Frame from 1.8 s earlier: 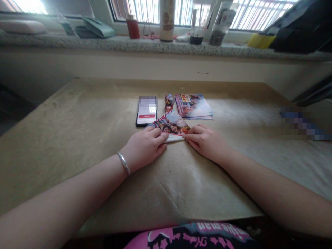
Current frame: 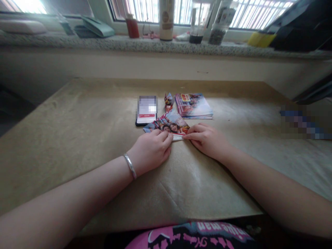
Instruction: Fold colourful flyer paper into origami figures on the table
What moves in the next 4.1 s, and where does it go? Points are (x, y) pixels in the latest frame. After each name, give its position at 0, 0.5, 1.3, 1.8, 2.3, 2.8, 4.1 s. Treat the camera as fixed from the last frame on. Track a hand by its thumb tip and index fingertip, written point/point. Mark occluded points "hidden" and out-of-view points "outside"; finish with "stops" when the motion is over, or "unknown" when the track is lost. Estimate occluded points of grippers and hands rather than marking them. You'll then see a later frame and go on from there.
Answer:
left hand: (171, 147)/(173, 137) (172, 149)/(173, 138) (172, 150)/(173, 138) (172, 150)/(173, 138) (171, 150)/(173, 138) (170, 152)/(175, 140) (163, 155)/(171, 145)
right hand: (189, 138)/(183, 139) (189, 140)/(181, 140) (201, 139)/(194, 140) (208, 137)/(200, 139) (195, 140)/(188, 141) (189, 143)/(181, 143) (187, 143)/(177, 143)

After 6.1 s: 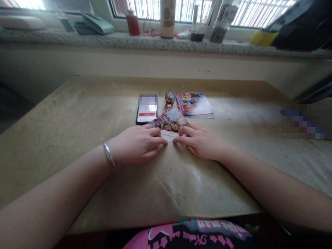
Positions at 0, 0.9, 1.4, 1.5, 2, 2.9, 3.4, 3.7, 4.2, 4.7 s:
partly folded colourful flyer: (171, 127) (173, 128) (173, 128) (173, 128) (173, 128) (176, 126) (183, 131) (190, 139) (188, 143) (190, 129)
left hand: (159, 147)/(167, 144) (155, 147)/(157, 150) (155, 145)/(157, 149) (155, 146)/(157, 149) (156, 144)/(159, 144) (161, 143)/(168, 145) (167, 146)/(170, 149) (170, 143)/(176, 145) (166, 138)/(173, 139) (169, 146)/(177, 137)
right hand: (186, 144)/(174, 142) (205, 137)/(192, 139) (208, 135)/(198, 139) (209, 134)/(200, 139) (202, 129)/(197, 127) (199, 127)/(190, 118) (202, 120)/(194, 112) (194, 123)/(191, 114) (194, 131)/(191, 125) (201, 120)/(200, 120)

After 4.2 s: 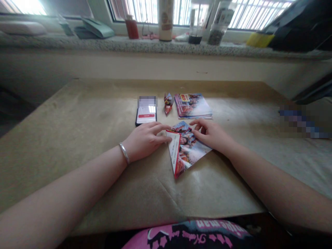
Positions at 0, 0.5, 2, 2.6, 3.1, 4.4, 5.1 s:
partly folded colourful flyer: (187, 145) (188, 131) (182, 129) (183, 128) (185, 128) (188, 131) (185, 132)
left hand: (165, 140)/(172, 140) (168, 148)/(176, 138) (168, 138)/(169, 137) (167, 138)/(169, 138) (164, 144)/(176, 132) (173, 146)/(181, 139) (171, 144)/(177, 140)
right hand: (193, 132)/(190, 127) (199, 122)/(198, 122) (186, 155)/(176, 140) (189, 142)/(184, 143) (192, 126)/(194, 132) (186, 134)/(187, 135) (185, 134)/(186, 135)

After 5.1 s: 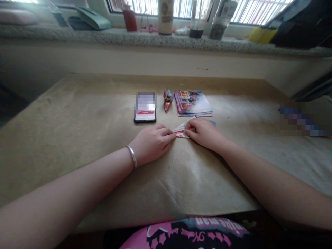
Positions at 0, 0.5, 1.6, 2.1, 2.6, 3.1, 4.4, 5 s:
left hand: (171, 141)/(177, 137) (171, 142)/(174, 138) (169, 141)/(173, 138) (166, 142)/(172, 138) (160, 141)/(168, 139) (163, 141)/(169, 140) (164, 142)/(170, 138) (159, 141)/(165, 140)
right hand: (185, 131)/(187, 132) (184, 131)/(186, 132) (183, 130)/(185, 132) (183, 130)/(186, 132) (184, 131)/(186, 133) (178, 134)/(182, 134) stops

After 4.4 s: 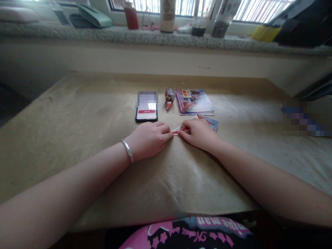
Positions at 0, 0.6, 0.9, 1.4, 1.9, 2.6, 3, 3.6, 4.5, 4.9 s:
left hand: (167, 141)/(172, 137) (161, 140)/(167, 138) (159, 137)/(166, 138) (166, 141)/(173, 137) (162, 140)/(166, 138) (167, 141)/(176, 137) (170, 141)/(177, 138) (173, 143)/(181, 136) stops
right hand: (180, 132)/(183, 134) (180, 132)/(183, 134) (180, 133)/(183, 134) (180, 132)/(183, 133) (179, 132)/(183, 133) (183, 129)/(188, 128) (190, 125)/(190, 126) (190, 125)/(190, 126) (193, 135)/(184, 136) (190, 136)/(180, 135)

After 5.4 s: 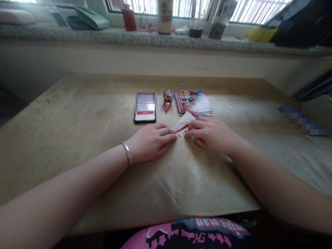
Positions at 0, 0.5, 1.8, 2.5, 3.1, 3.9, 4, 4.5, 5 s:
left hand: (170, 143)/(178, 138) (169, 144)/(178, 139) (167, 144)/(176, 139) (167, 144)/(175, 139) (171, 143)/(181, 138) (163, 143)/(176, 139) (160, 144)/(175, 140) (157, 144)/(173, 141) (153, 145)/(166, 143)
right hand: (194, 138)/(185, 137) (199, 136)/(189, 137) (212, 132)/(201, 136) (214, 133)/(206, 137) (199, 136)/(189, 137) (196, 138)/(184, 137) stops

